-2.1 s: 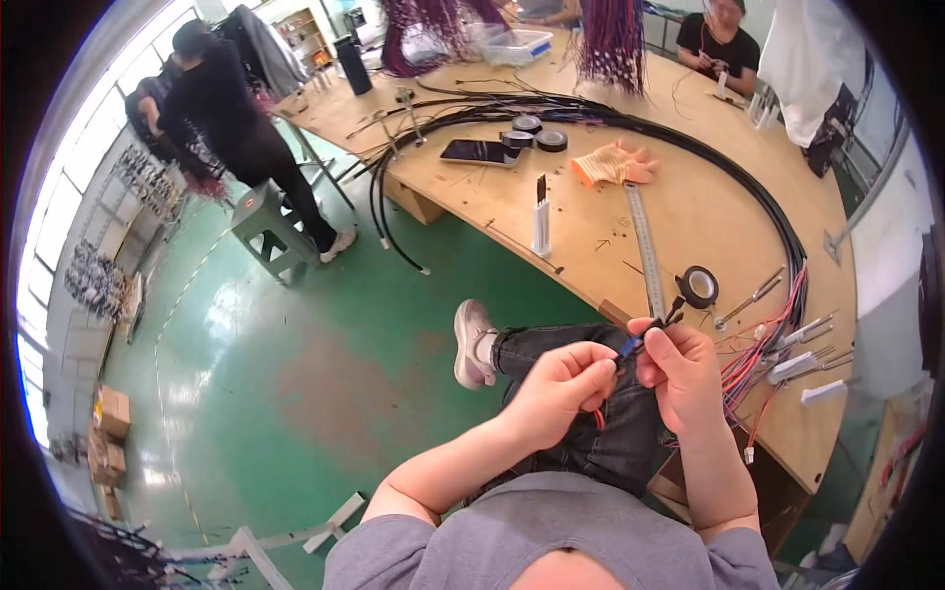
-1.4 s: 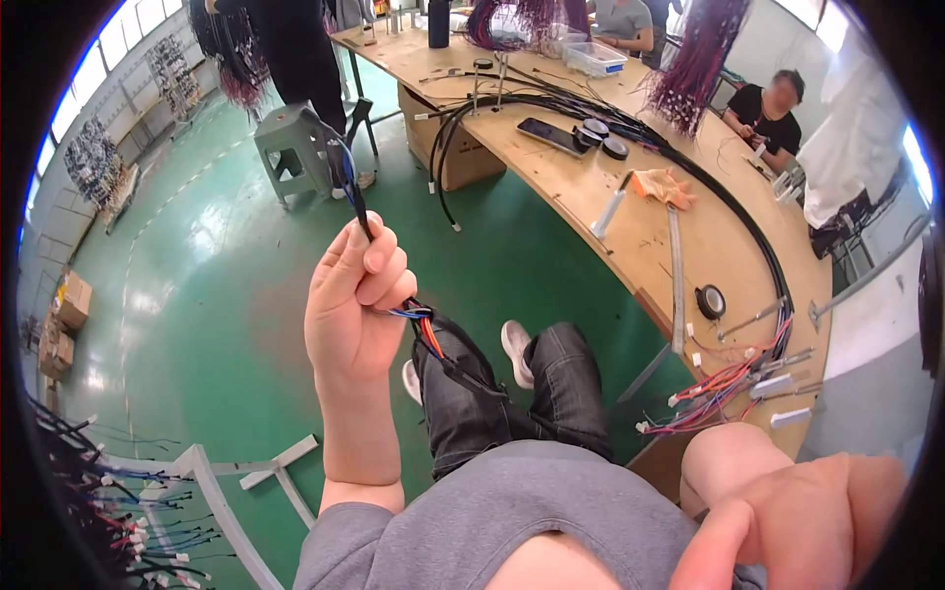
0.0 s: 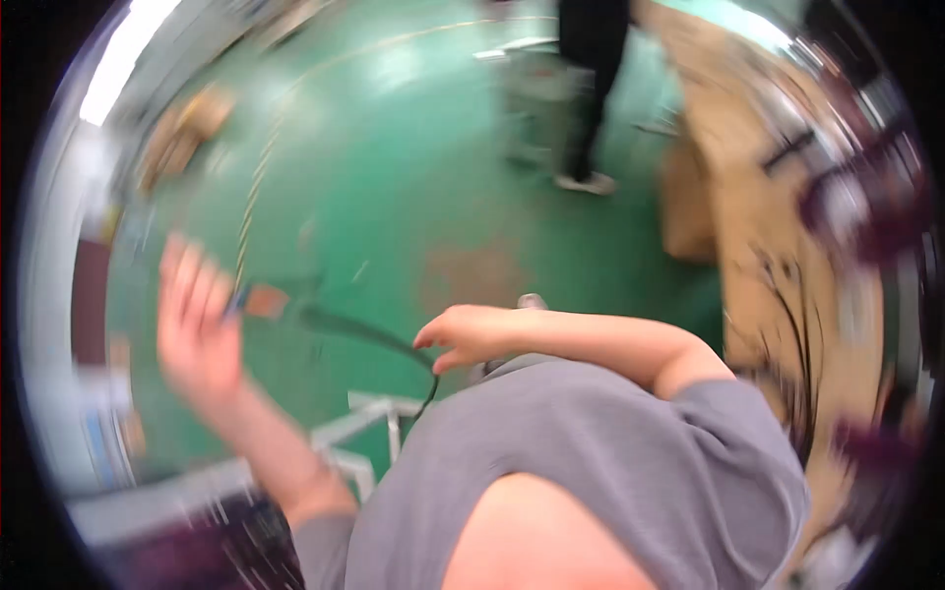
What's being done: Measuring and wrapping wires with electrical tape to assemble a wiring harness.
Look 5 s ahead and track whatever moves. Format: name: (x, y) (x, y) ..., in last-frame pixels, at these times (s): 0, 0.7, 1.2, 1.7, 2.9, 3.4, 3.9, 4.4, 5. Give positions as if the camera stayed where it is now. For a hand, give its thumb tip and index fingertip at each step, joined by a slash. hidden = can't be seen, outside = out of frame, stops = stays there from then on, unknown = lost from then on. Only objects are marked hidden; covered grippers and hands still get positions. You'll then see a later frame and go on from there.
black wiring harness with colored leads: (332, 322) (428, 170) (448, 189) (345, 209) (206, 39) outside outside outside outside
black electrical tape roll: (713, 551) (713, 551) (713, 551) (822, 471) (345, 16) outside outside outside outside
left hand: (158, 287)/(164, 262) (402, 110)/(397, 118) (312, 37)/(313, 45) (239, 97)/(233, 102) (168, 18)/(172, 13) outside outside outside outside
right hand: (438, 366)/(427, 349) (649, 533)/(647, 529) (698, 543)/(707, 544) (811, 485)/(810, 471) (352, 14)/(348, 20) outside outside outside outside

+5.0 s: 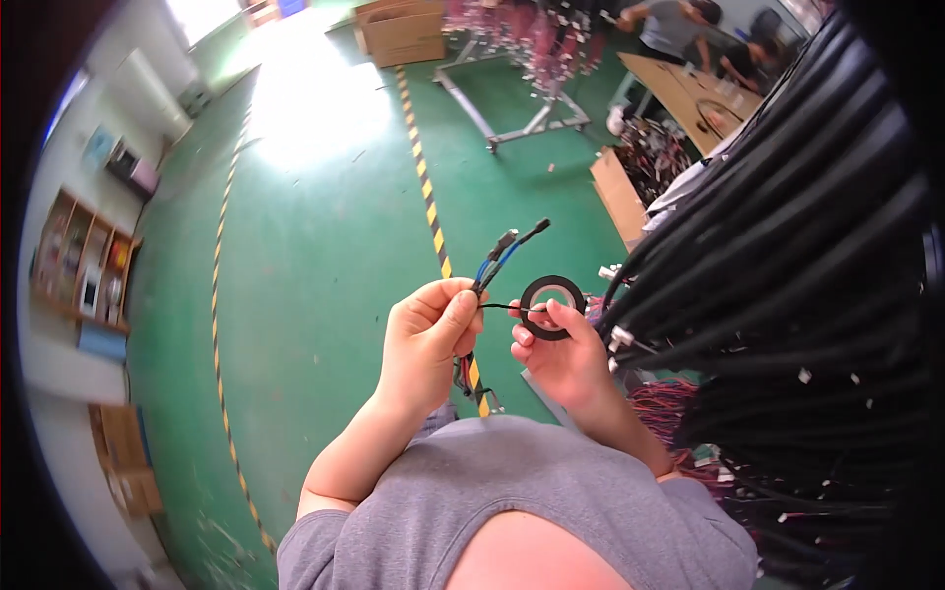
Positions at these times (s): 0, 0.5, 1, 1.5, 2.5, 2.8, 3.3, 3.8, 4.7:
black wiring harness with colored leads: (467, 366) (501, 111) (584, 34) (643, 13) (673, 30) (678, 27) (679, 25) (676, 29) (673, 36)
black electrical tape roll: (552, 307) (582, 127) (643, 103) (665, 94) (687, 123) (682, 117) (682, 91) stops
left hand: (468, 292)/(481, 294) (529, 86)/(536, 94) (586, 19)/(590, 24) (648, 5)/(648, 7) (680, 23)/(680, 24) (684, 25)/(684, 26) (685, 26)/(688, 28) (679, 26)/(681, 29) (676, 30)/(679, 34)
right hand: (559, 302)/(537, 313) (587, 133)/(571, 124) (643, 103)/(637, 103) (665, 95)/(663, 95) (677, 119)/(678, 124) (673, 116)/(683, 120) (703, 36)/(701, 36) (697, 37)/(696, 39) (686, 41)/(685, 40)

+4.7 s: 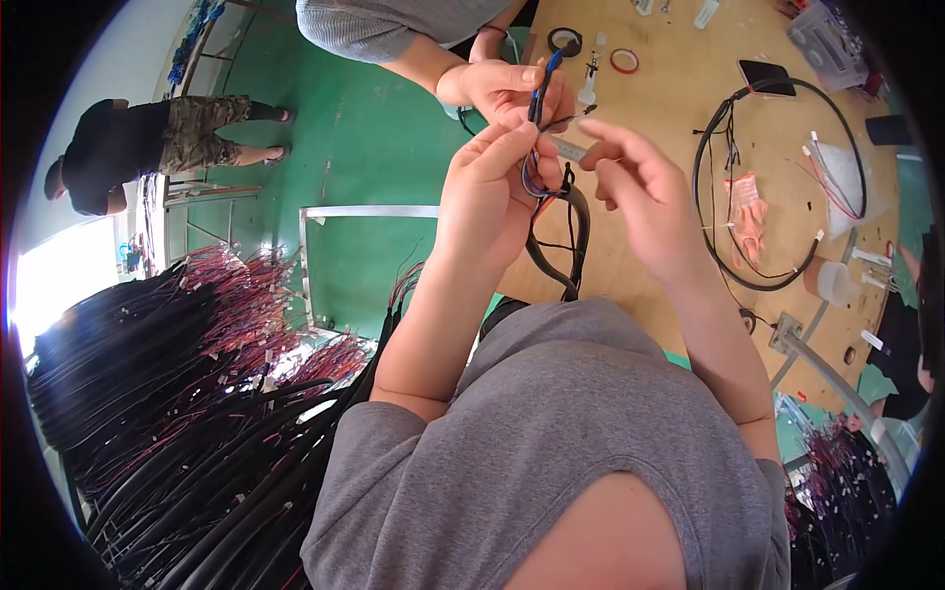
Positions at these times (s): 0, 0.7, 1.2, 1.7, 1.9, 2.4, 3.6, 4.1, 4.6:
black wiring harness with colored leads: (558, 206) (551, 192) (576, 174) (577, 168) (583, 170) stops
left hand: (520, 122)/(539, 121) (500, 114)/(525, 109) (507, 144)/(534, 142) (503, 149)/(522, 148) (496, 132)/(511, 131) (543, 105)/(578, 119) (571, 112)/(600, 116) stops
right hand: (611, 159)/(589, 137) (590, 80)/(579, 89) (599, 85)/(587, 90) (593, 86)/(583, 99) (590, 92)/(585, 107) (592, 105)/(585, 125) (598, 126)/(590, 133) stops

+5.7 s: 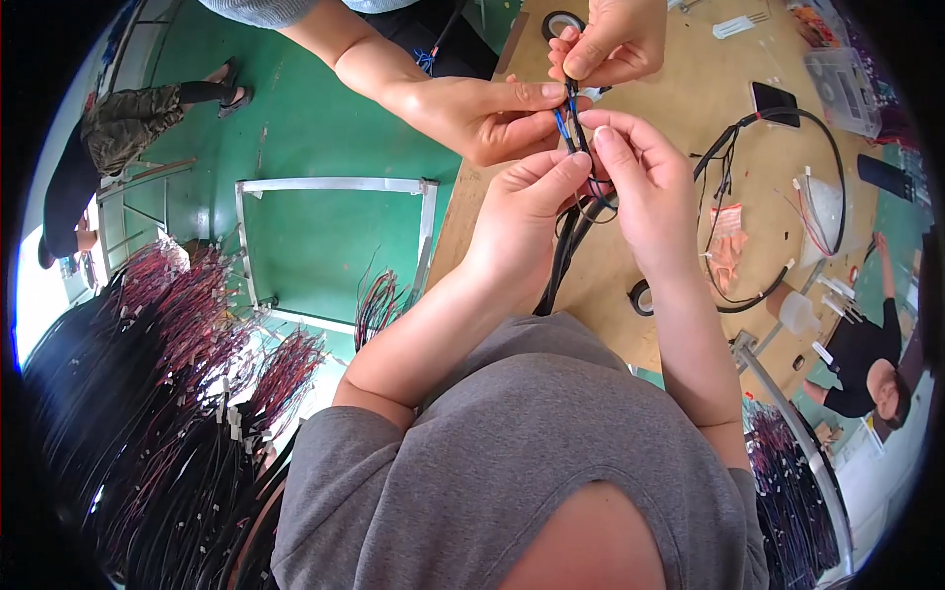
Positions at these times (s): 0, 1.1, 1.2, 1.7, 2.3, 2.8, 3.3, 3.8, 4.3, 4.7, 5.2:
black wiring harness with colored leads: (583, 209) (582, 206) (582, 206) (580, 203) (584, 200) (581, 198) (589, 197) (592, 203) (582, 186) (575, 196) (581, 182)
left hand: (582, 155)/(601, 161) (582, 157)/(598, 168) (582, 157)/(598, 168) (580, 156)/(598, 166) (579, 155)/(598, 162) (577, 153)/(595, 160) (566, 162)/(582, 166) (548, 144)/(560, 150) (535, 113)/(548, 117) (551, 128)/(571, 136) (557, 114)/(569, 116)
right hand: (608, 130)/(589, 124) (582, 119)/(575, 138) (580, 119)/(572, 137) (580, 124)/(572, 137) (588, 132)/(578, 143) (585, 133)/(575, 144) (699, 184)/(684, 162) (805, 549)/(824, 542) outside/(800, 589) (751, 453)/(735, 425) (657, 315)/(653, 304)

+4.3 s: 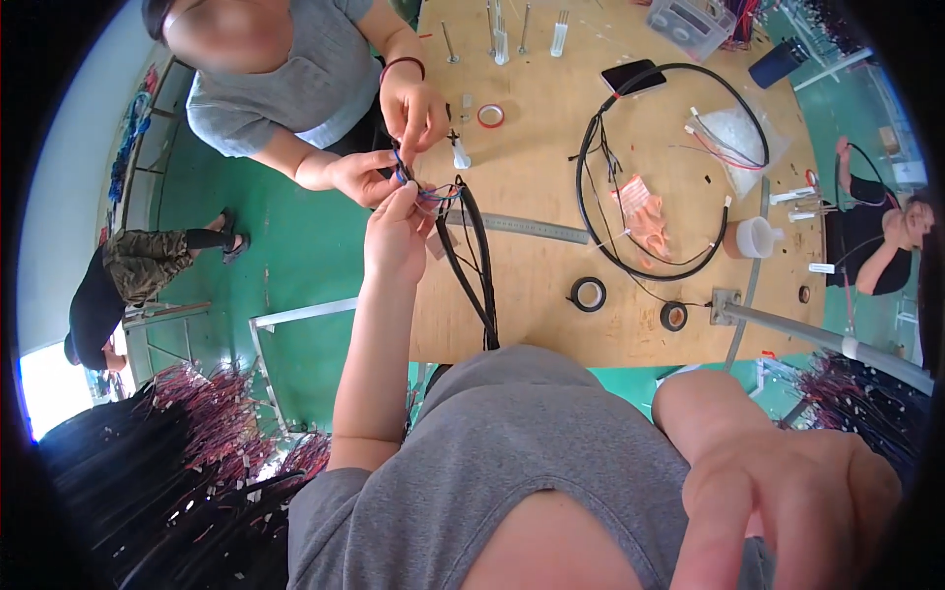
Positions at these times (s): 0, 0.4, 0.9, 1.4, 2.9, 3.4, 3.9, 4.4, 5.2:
black wiring harness with colored leads: (461, 221) (459, 231) (460, 220) (462, 242) (458, 333) (471, 337) (466, 343) (473, 338) (468, 327)
left hand: (407, 186)/(417, 185) (422, 191)/(436, 191) (422, 181)/(432, 179) (420, 191)/(430, 193) (446, 262)/(473, 275) (480, 300)/(483, 293) (466, 298)/(476, 298) (452, 280)/(471, 284) (438, 274)/(459, 275)
right hand: (849, 437)/(844, 396) (645, 313)/(607, 298) (580, 298)/(573, 291) (564, 307)/(562, 298) (600, 250)/(581, 236) (607, 239)/(589, 242) (604, 235)/(600, 253) (603, 231)/(600, 255) (589, 230)/(586, 259)

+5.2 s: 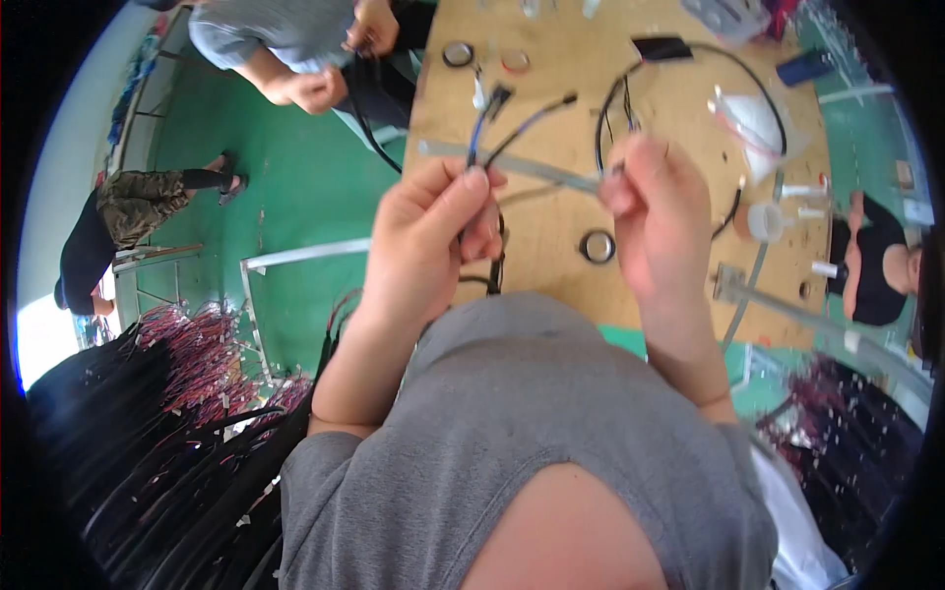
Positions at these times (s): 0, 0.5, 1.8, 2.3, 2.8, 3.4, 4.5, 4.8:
black wiring harness with colored leads: (499, 236) (423, 243) (425, 194) (414, 174) stops
steel ruler: (532, 168) (532, 168) (529, 187) (533, 196) (589, 152) (589, 159) (583, 161) (582, 160)
left hand: (474, 177)/(494, 184) (382, 179)/(387, 160) (399, 175)/(408, 176) (407, 151)/(415, 153) (418, 151)/(426, 150) (415, 148)/(420, 153) (413, 154)/(418, 159) (416, 154)/(423, 160)
right hand: (635, 152)/(628, 181) (535, 241)/(527, 237) (534, 193)/(526, 173) (544, 194)/(540, 186) (622, 98)/(598, 87) (638, 99)/(615, 81) (610, 91)/(585, 72) (613, 91)/(586, 70)

